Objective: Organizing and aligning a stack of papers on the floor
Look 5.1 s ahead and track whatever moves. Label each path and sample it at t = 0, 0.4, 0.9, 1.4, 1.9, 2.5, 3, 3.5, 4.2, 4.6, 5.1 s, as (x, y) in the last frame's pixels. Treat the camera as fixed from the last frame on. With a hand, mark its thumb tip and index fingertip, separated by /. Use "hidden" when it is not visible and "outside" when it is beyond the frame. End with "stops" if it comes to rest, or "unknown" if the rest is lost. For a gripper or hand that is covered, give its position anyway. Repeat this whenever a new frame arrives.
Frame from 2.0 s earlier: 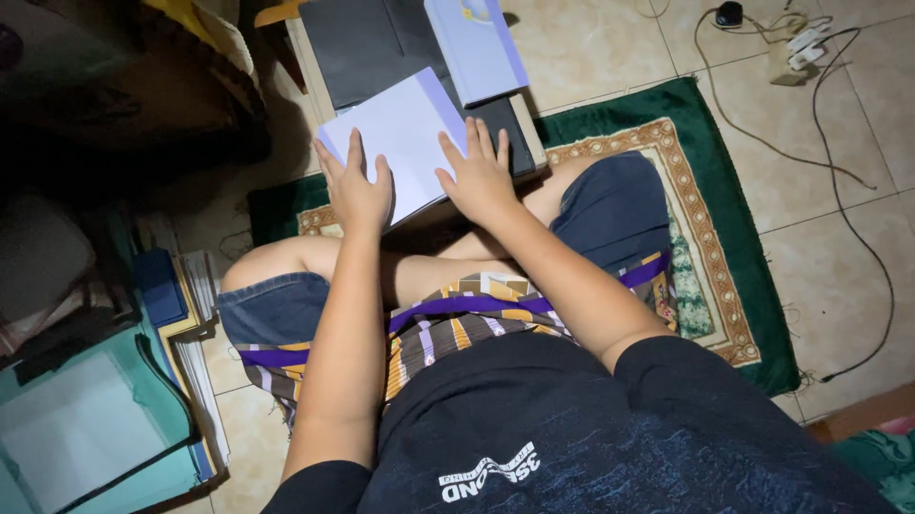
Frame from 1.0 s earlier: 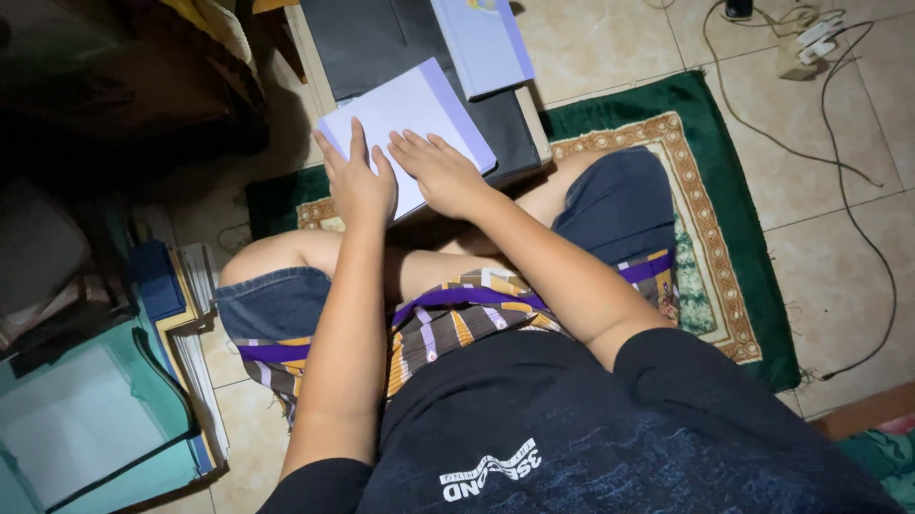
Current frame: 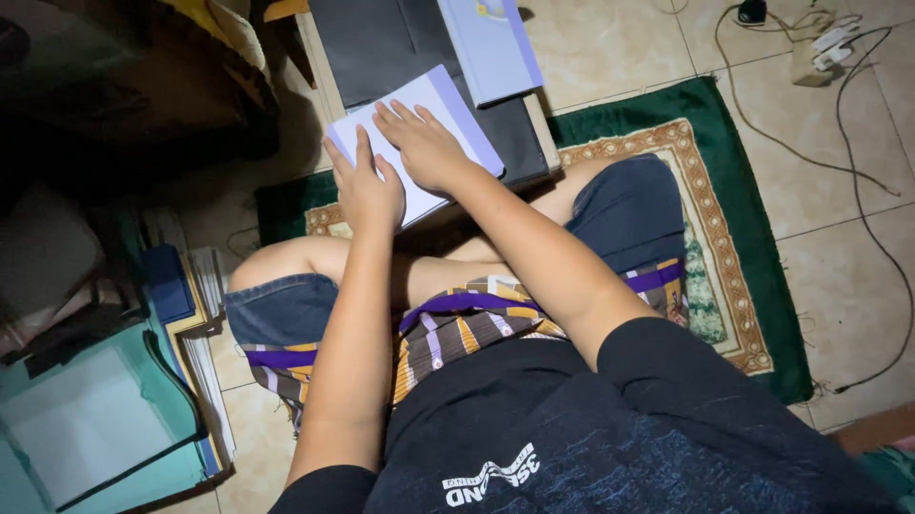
lavender-edged folded paper sheet: (490, 41) (490, 41) (490, 41) (490, 41) (490, 41) (490, 41) (490, 41) (490, 41) (487, 39) (480, 38) (415, 143)
left hand: (379, 161)/(362, 129) (379, 160)/(350, 129) (392, 154)/(357, 127) (405, 135)/(383, 101) (416, 152)/(389, 115) (411, 145)/(387, 111) (411, 142)/(390, 109) (414, 143)/(380, 106) (391, 161)/(336, 136) (396, 168)/(351, 138) (377, 170)/(365, 158)
right hand: (411, 146)/(374, 118) (414, 158)/(379, 125) (445, 150)/(417, 122) (442, 153)/(416, 122) (435, 146)/(413, 119) (350, 172)/(352, 155) (429, 145)/(418, 144) (440, 154)/(432, 138) (500, 71)/(523, 45) (493, 68)/(517, 11) (401, 237)/(399, 190)

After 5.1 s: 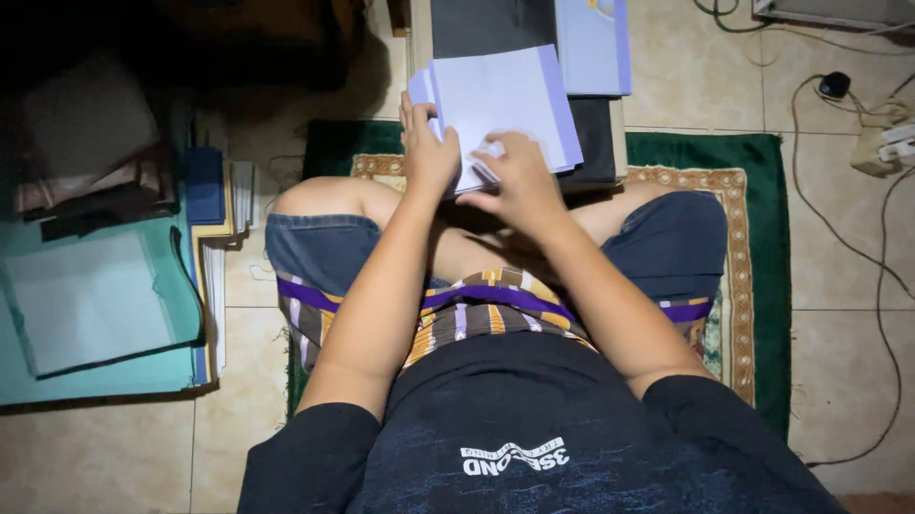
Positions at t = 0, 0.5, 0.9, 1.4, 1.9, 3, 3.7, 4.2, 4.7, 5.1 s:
left hand: (446, 132)/(438, 117) (466, 129)/(438, 88) (474, 129)/(450, 89) (467, 127)/(434, 88) (469, 127)/(452, 87) (474, 127)/(453, 90) (467, 100)/(455, 62) stops
right hand: (460, 202)/(472, 156) (506, 170)/(535, 120) (525, 153)/(542, 124) (516, 185)/(539, 125) (484, 128)/(471, 92) (522, 112)/(518, 76) (491, 125)/(482, 90) (485, 126)/(477, 89) (492, 130)/(472, 100) (495, 155)/(486, 118)

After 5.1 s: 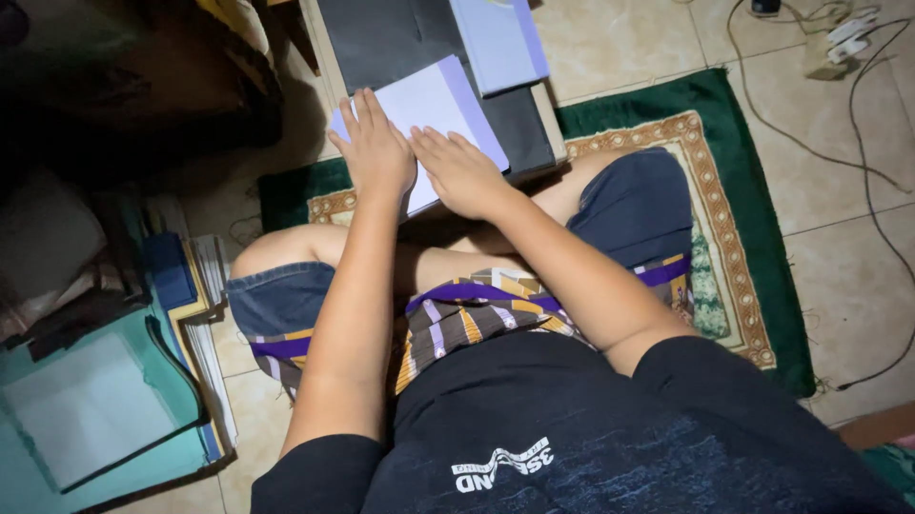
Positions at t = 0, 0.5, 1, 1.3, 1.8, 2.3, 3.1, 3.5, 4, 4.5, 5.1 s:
lavender-edged folded paper sheet: (499, 39) (499, 39) (499, 39) (499, 39) (499, 39) (499, 39) (499, 39) (499, 39) (494, 24) (491, 65) (414, 135)
left hand: (388, 126)/(365, 92) (393, 127)/(367, 90) (413, 115)/(392, 79) (411, 150)/(397, 113) (395, 146)/(368, 112) (394, 148)/(370, 113) (389, 147)/(364, 110) (386, 147)/(366, 111) (386, 146)/(365, 111) (373, 142)/(340, 116) (375, 136)/(336, 114)
right hand: (429, 171)/(410, 137) (443, 131)/(442, 89) (442, 131)/(441, 90) (442, 130)/(439, 88) (404, 127)/(385, 92) (417, 150)/(402, 116) (415, 130)/(388, 93) (493, 85)/(494, 65) (484, 69)/(544, 20) (484, 123)/(462, 82) (456, 169)/(473, 125)

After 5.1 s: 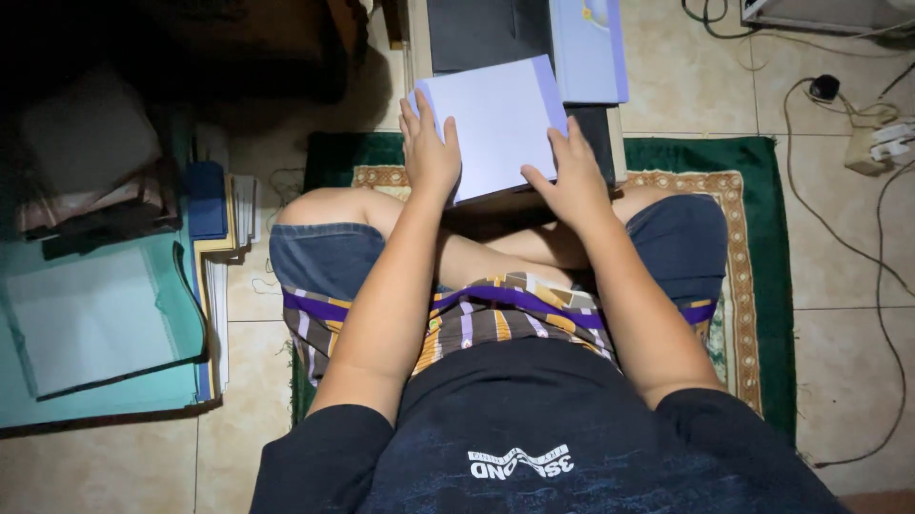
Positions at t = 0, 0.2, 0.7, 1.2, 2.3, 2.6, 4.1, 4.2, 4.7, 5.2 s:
left hand: (448, 120)/(415, 91) (449, 117)/(415, 91) (457, 126)/(441, 90) (455, 126)/(435, 91) (455, 126)/(431, 90) (457, 125)/(430, 90) (456, 134)/(445, 98) stops
right hand: (526, 169)/(550, 131) (511, 188)/(539, 138) (502, 153)/(482, 119) (494, 120)/(467, 82) (490, 119)/(474, 81) (510, 181)/(485, 143) (503, 155)/(487, 119) (502, 163)/(485, 128) (502, 167)/(480, 130) (500, 156)/(486, 124)

